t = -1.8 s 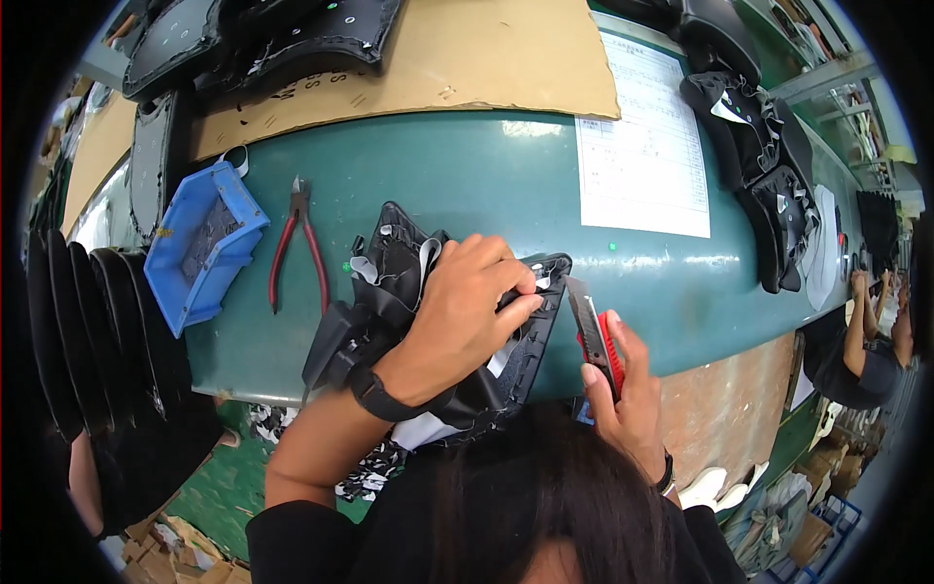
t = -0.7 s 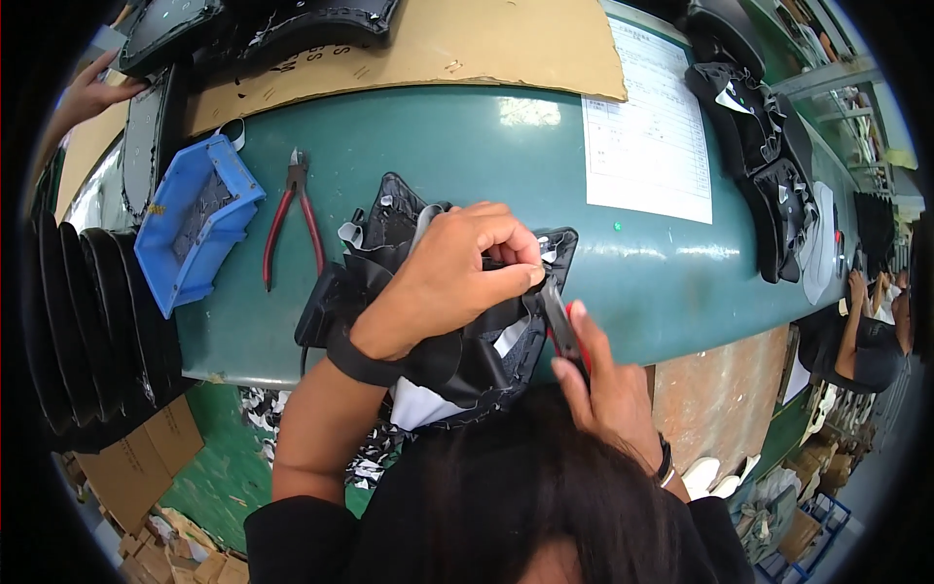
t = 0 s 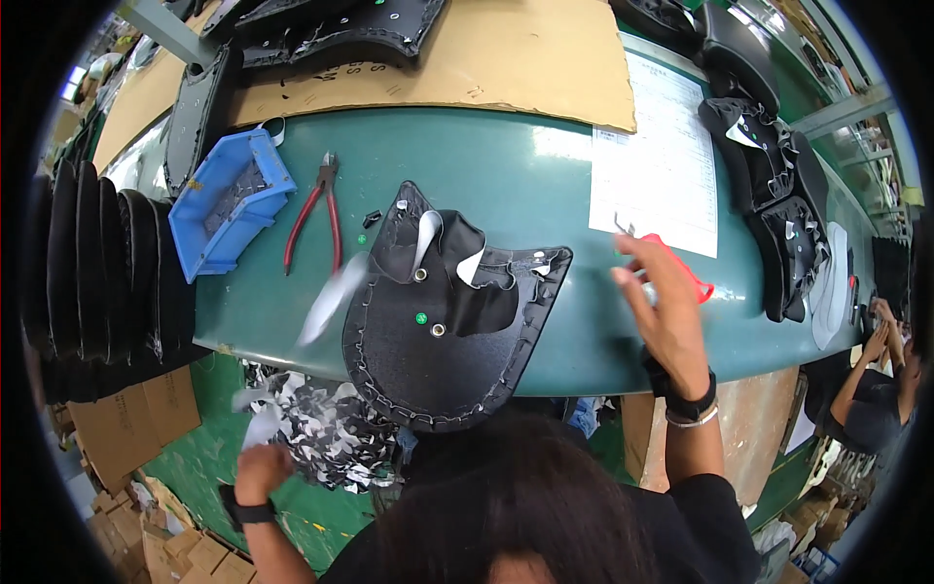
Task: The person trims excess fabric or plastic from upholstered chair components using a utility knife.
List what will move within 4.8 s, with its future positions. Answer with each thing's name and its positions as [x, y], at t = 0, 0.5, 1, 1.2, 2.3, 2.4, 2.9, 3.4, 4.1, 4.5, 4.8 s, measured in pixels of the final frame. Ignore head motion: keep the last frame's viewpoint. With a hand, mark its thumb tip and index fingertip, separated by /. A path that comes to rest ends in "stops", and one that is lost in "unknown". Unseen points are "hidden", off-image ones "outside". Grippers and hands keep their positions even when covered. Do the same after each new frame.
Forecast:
black upholstered pad: [442, 328] [449, 323] [441, 327] [440, 317] [446, 318] [448, 318] [449, 321] [452, 322] [446, 311] stops
black and white fabric scrap: [460, 270] [457, 298] [244, 332] hidden hidden hidden hidden hidden hidden hidden hidden
left hand: [283, 461]/[276, 463] [469, 339]/[463, 323] [282, 362]/[240, 342] [505, 405]/[485, 331] [522, 406]/[512, 324] [525, 405]/[514, 323] [531, 398]/[529, 341] [536, 393]/[536, 340] [533, 363]/[558, 319] [524, 377]/[557, 333] [521, 378]/[554, 336]
right hand: [618, 276]/[620, 240] [579, 328]/[578, 305] [569, 331]/[572, 321] [570, 333]/[569, 318] [569, 305]/[573, 304] [570, 308]/[577, 311] [580, 317]/[589, 306] [583, 343]/[587, 330] [570, 372]/[570, 332] [571, 383]/[568, 345] [599, 359]/[602, 344]

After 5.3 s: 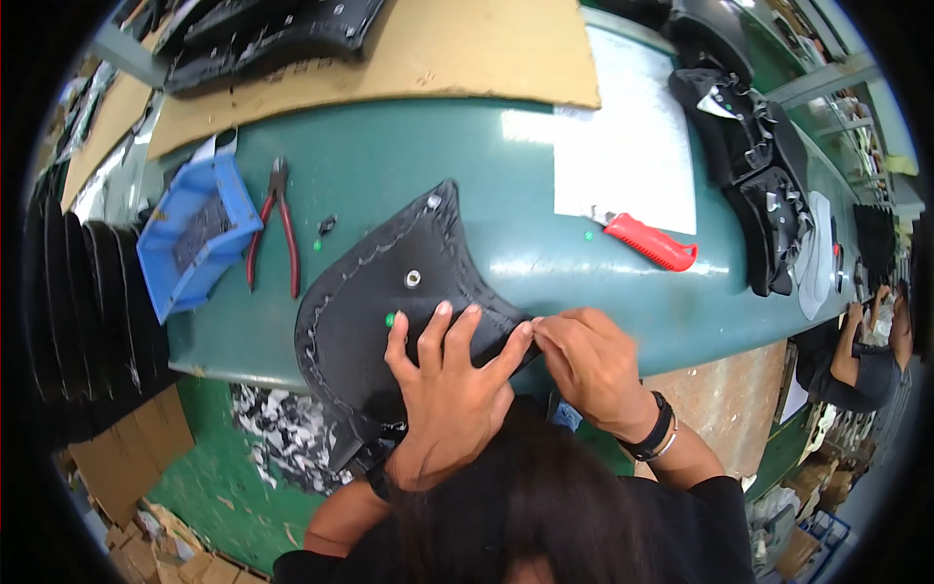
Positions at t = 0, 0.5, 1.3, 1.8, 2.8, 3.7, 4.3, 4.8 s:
red utility knife: [647, 239] [674, 197] outside [607, 330] [632, 322] [634, 427] [621, 387] [682, 299]
black upholstered pad: [406, 310] [371, 230] [339, 220] [339, 217] [363, 209] stops
black upholstered pad: hidden outside outside [593, 227] [534, 331] [565, 316] [611, 287] [623, 328]
left hand: [496, 380]/[523, 334] [455, 290]/[470, 222] [449, 270]/[446, 207] [427, 221]/[403, 170] [563, 374]/[579, 352] [590, 338]/[562, 340] [640, 229]/[608, 244] [580, 261]/[551, 276]
right hand: [544, 341]/[543, 327] [670, 226]/[680, 183] outside [582, 353]/[593, 321] [624, 349]/[606, 288] [621, 439]/[634, 385] [607, 412]/[638, 360] [690, 318]/[678, 277]

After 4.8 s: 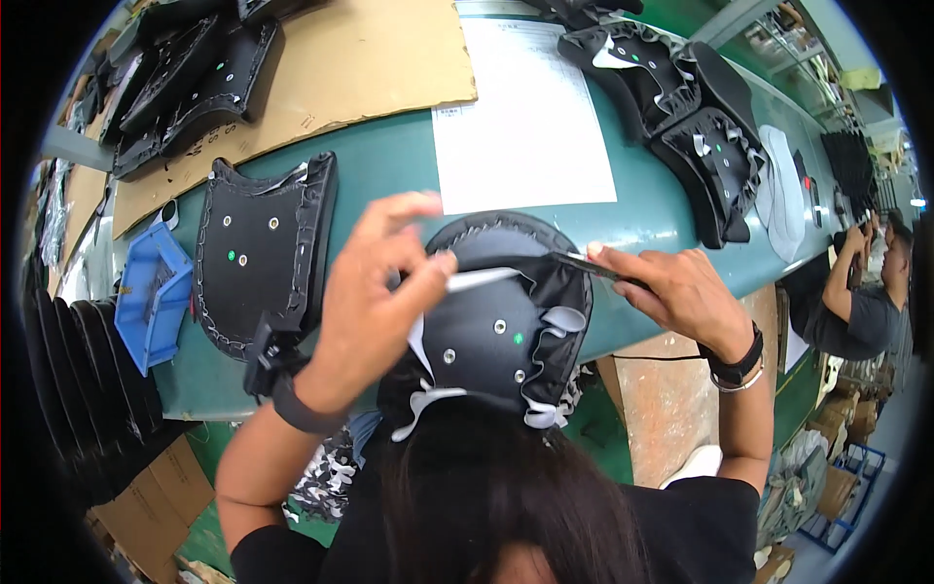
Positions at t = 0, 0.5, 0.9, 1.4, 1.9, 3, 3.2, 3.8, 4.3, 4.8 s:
red utility knife: [606, 272] [600, 320] [596, 332] [598, 323] [608, 329] [560, 323] [555, 342] [602, 294] [565, 364] [609, 172]
black upholstered pad: [493, 321] [503, 305] [480, 327] [452, 287] [447, 272] [440, 273] [438, 273] [464, 345] [458, 346] [462, 271]
black and white fabric strip: [482, 274] [525, 198] [494, 308] [466, 402] [504, 366] [513, 342] [516, 353] [478, 302] [394, 114] [346, 129]
left hand: [443, 259]/[420, 280] [554, 165]/[535, 193] [552, 296]/[531, 286] [538, 324]/[517, 310] [567, 279]/[548, 254] [490, 296]/[466, 276] [520, 314]/[482, 304] [427, 282]/[398, 292] [129, 121]/[138, 185] [374, 202]/[386, 200]
right hand: [623, 290]/[594, 249] [607, 354]/[596, 296] [595, 360]/[598, 298] [615, 344]/[593, 295] [605, 349]/[610, 295] [566, 352]/[559, 294] [552, 366]/[553, 308] [619, 313]/[596, 266] [552, 391]/[579, 336] [588, 181]/[591, 169]

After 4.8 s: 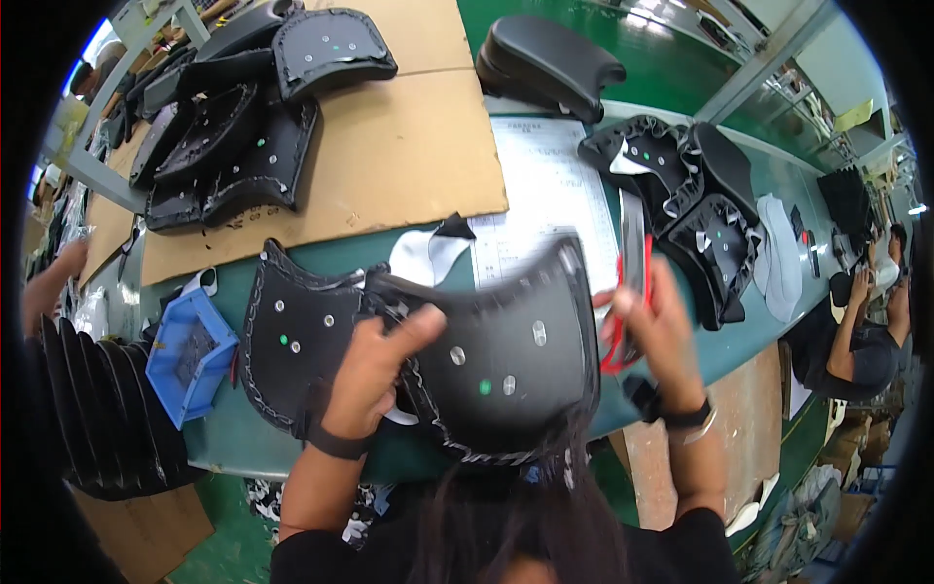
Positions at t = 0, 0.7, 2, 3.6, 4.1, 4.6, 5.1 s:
red utility knife: [630, 285] [679, 183] [604, 411] [599, 436] [603, 351] [609, 423] [620, 441]
black upholstered pad: [499, 362] [272, 114] stops
black upholstered pad: [552, 63] [578, 139] [495, 390] [521, 370] [527, 404] [543, 407] [534, 399]
black and white fabric strip: hidden hidden hidden [546, 334] [556, 355] [567, 340] [576, 377]
left hand: [435, 310]/[438, 301] [514, 381]/[494, 305] [501, 416]/[523, 391] [560, 283]/[538, 301] [543, 358]/[526, 359] [604, 338]/[583, 352] [601, 337]/[588, 344]
right hand: [613, 295]/[615, 281] [666, 173]/[645, 149] [609, 435]/[576, 398] [596, 451]/[615, 406] [620, 365]/[594, 334] [615, 450]/[620, 408] [617, 458]/[620, 418]

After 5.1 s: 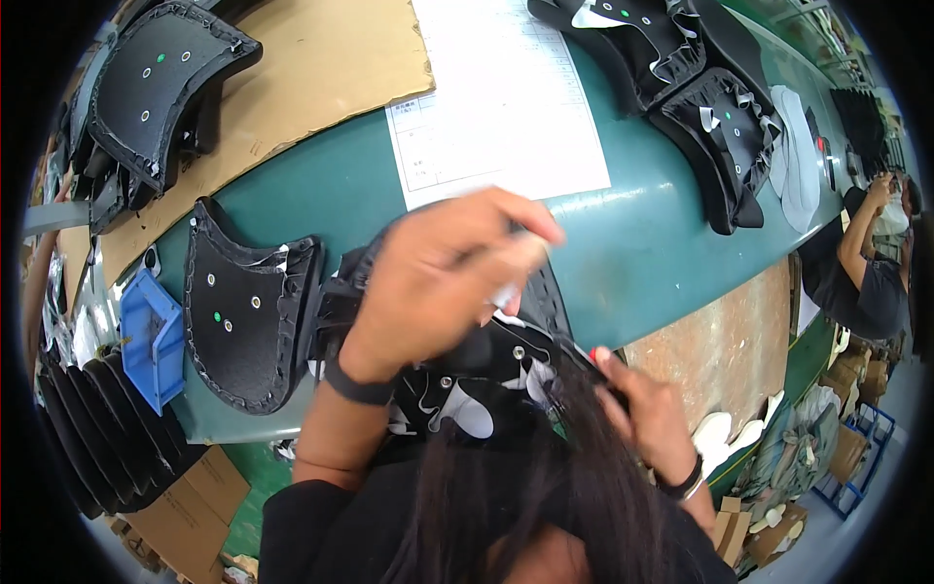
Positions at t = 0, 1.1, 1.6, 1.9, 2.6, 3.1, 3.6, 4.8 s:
red utility knife: [600, 374] [596, 332] [551, 369] [577, 331] [567, 376] [588, 309] [573, 386] outside
black upholstered pad: [474, 336] [438, 296] [445, 295] [438, 256] [444, 255] [457, 354] outside outside
black and white fabric strip: [343, 297] [343, 297] [343, 297] [343, 297] [343, 297] [343, 297] [343, 297] [370, 291]
black and white fabric strip: [504, 321] [509, 379] [495, 294] [513, 316] [495, 306] [459, 394] [280, 389] [424, 337]
left hand: [537, 259]/[521, 268] [580, 296]/[539, 295] [498, 147]/[519, 212] [507, 263]/[473, 260] [490, 248]/[461, 258] [526, 335]/[483, 308] [45, 333]/[66, 365] [461, 412]/[476, 399]
right hand: [599, 394]/[599, 347] [582, 350]/[610, 303] [545, 391]/[560, 334] [583, 352]/[578, 305] [566, 407]/[578, 355] [596, 328]/[576, 278] [563, 413]/[584, 361] outside

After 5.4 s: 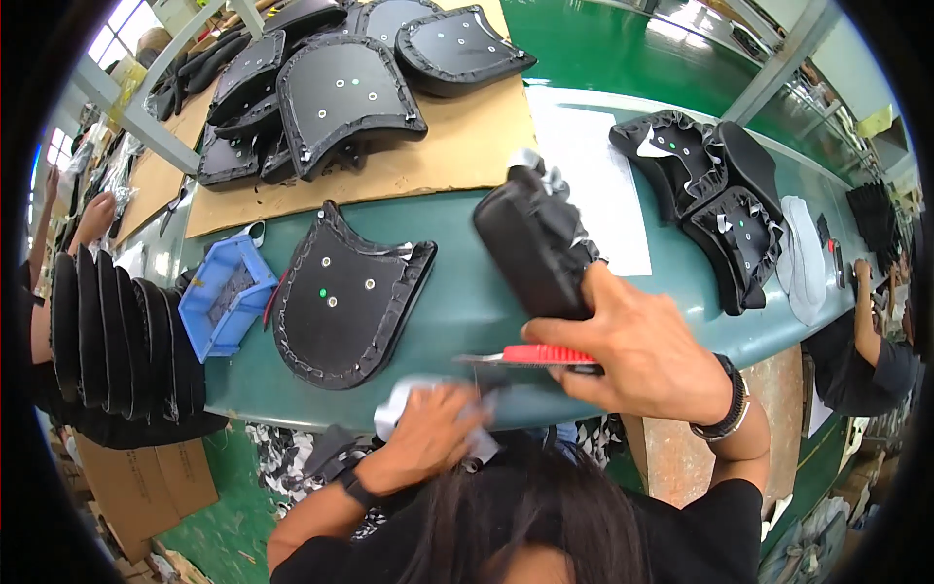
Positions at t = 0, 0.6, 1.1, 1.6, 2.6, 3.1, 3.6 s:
red utility knife: [537, 356] [621, 353] [590, 350] [620, 401] [616, 430] [631, 303] [624, 345]
black upholstered pad: [537, 248] [535, 372] [532, 364] [536, 366] [544, 337] [533, 330] [539, 335]
black and white fabric strip: hidden hidden hidden [485, 330] [545, 303] [584, 267] [581, 315]
left hand: [467, 448]/[484, 411] [488, 380]/[492, 352] [539, 372]/[543, 359] [574, 411]/[544, 403] [522, 236]/[500, 257] [599, 259]/[582, 249] [587, 327]/[567, 309]
right hand: [571, 373]/[543, 330] [610, 370]/[619, 347] [603, 379]/[569, 335] [644, 427]/[624, 378] [613, 447]/[627, 397] [632, 318]/[617, 279] [637, 366]/[626, 324]

